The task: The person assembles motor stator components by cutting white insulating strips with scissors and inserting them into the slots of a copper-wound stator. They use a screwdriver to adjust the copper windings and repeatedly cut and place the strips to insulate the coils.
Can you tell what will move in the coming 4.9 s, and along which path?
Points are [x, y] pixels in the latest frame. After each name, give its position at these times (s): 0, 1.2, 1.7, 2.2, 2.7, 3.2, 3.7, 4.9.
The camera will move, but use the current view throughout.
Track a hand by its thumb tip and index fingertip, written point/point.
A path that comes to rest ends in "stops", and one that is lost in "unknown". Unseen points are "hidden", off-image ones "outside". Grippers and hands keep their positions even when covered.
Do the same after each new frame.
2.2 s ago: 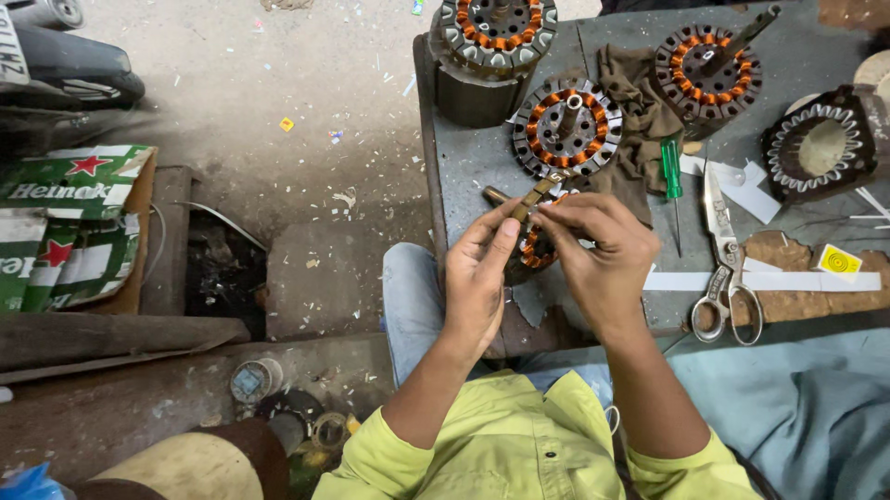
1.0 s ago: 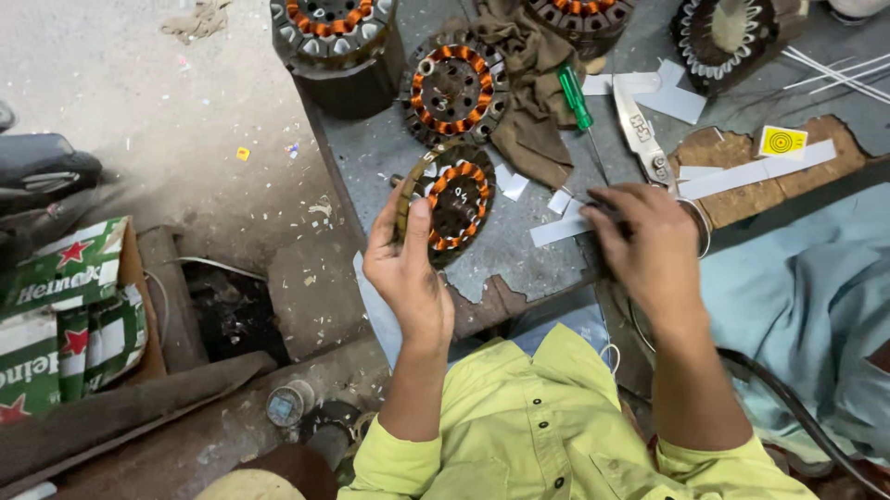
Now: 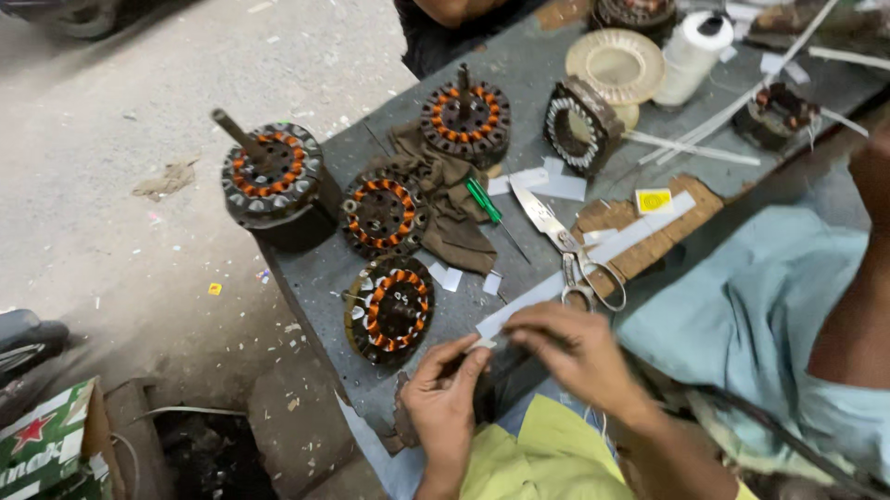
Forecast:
copper-wound stator with olive rim and short shaft: [391, 308] [391, 308] [391, 308] [391, 308] [391, 308] [391, 308] [391, 308] [374, 301]
large metal scissors: [570, 247] [588, 370] [569, 355] [599, 297] [574, 246] stops
small white insulating piece: [485, 343] [535, 308] [538, 304] [534, 330] [520, 342] [506, 354] [487, 373] [372, 305]
left hand: [480, 353]/[470, 337] [528, 319]/[523, 297] [529, 318]/[521, 286] [519, 339]/[520, 323] [491, 366]/[493, 358] [498, 366]/[493, 351] [488, 385]/[481, 377] [364, 325]/[362, 306]
right hand: [520, 340]/[512, 325] [571, 425]/[579, 367] [551, 415]/[553, 359] [573, 340]/[587, 278] [577, 324]/[565, 282] [524, 367]/[518, 342] [507, 383]/[496, 367] [374, 314]/[364, 302]

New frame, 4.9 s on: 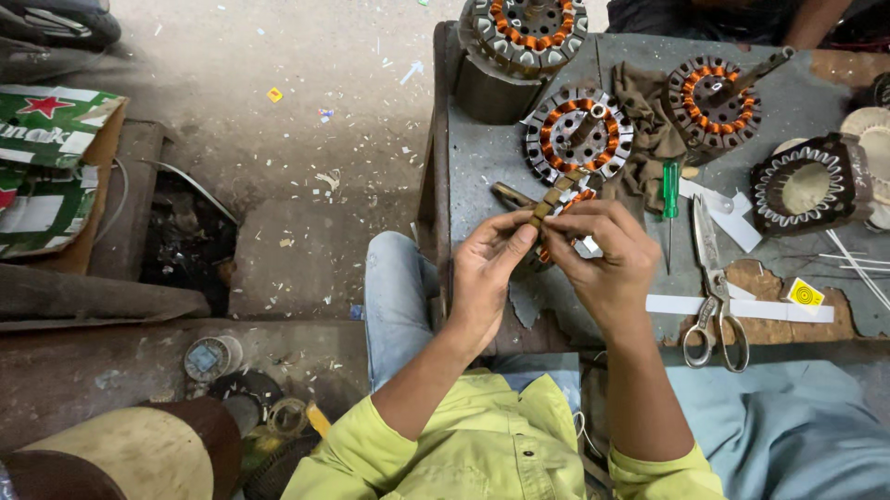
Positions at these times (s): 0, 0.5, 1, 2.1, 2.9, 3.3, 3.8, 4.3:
large metal scissors: [715, 282] [715, 282] [715, 282] [715, 282] [714, 295] [733, 307] [626, 385] [641, 362]
small white insulating piece: [634, 275] [634, 275] [634, 275] [546, 331] [552, 334] [613, 338] [671, 314] [682, 309]
left hand: [528, 233]/[531, 215] [528, 239]/[528, 220] [529, 244]/[517, 211] [472, 284]/[459, 263] [546, 339]/[551, 326] [605, 340]/[611, 324] [669, 316]/[672, 294] [681, 314]/[690, 285]
right hand: [550, 231]/[558, 215] [557, 229]/[562, 215] [651, 244]/[657, 225] [554, 374]/[557, 338] [696, 346]/[725, 318] [719, 360]/[774, 318] [629, 407]/[596, 373] [612, 416]/[624, 353]

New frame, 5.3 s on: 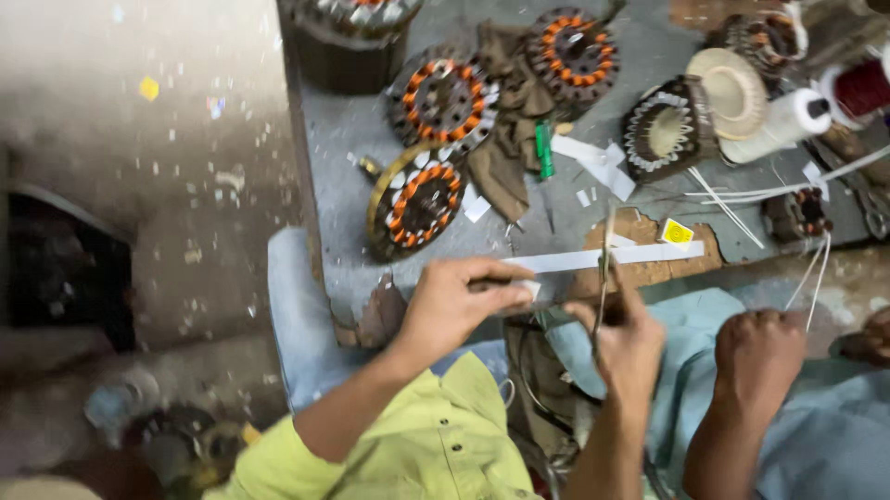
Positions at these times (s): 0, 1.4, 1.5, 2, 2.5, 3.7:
copper-wound stator with olive rim and short shaft: [417, 203] [417, 203] [417, 203] [417, 203] [401, 198] [398, 189]
large metal scissors: [605, 278] [590, 237] stops
small white insulating piece: [527, 289] [435, 310] [431, 308] [469, 280] [405, 218] [372, 194]
left hand: [522, 294]/[528, 276] [426, 314]/[421, 308] [424, 312]/[417, 306] [371, 231]/[337, 206] [372, 218]/[367, 191] [353, 213]/[365, 191]
right hand: [561, 309]/[605, 266] [463, 339]/[449, 313] [459, 341]/[450, 314] [477, 293]/[485, 271] [414, 228]/[419, 208] [378, 208]/[380, 185]

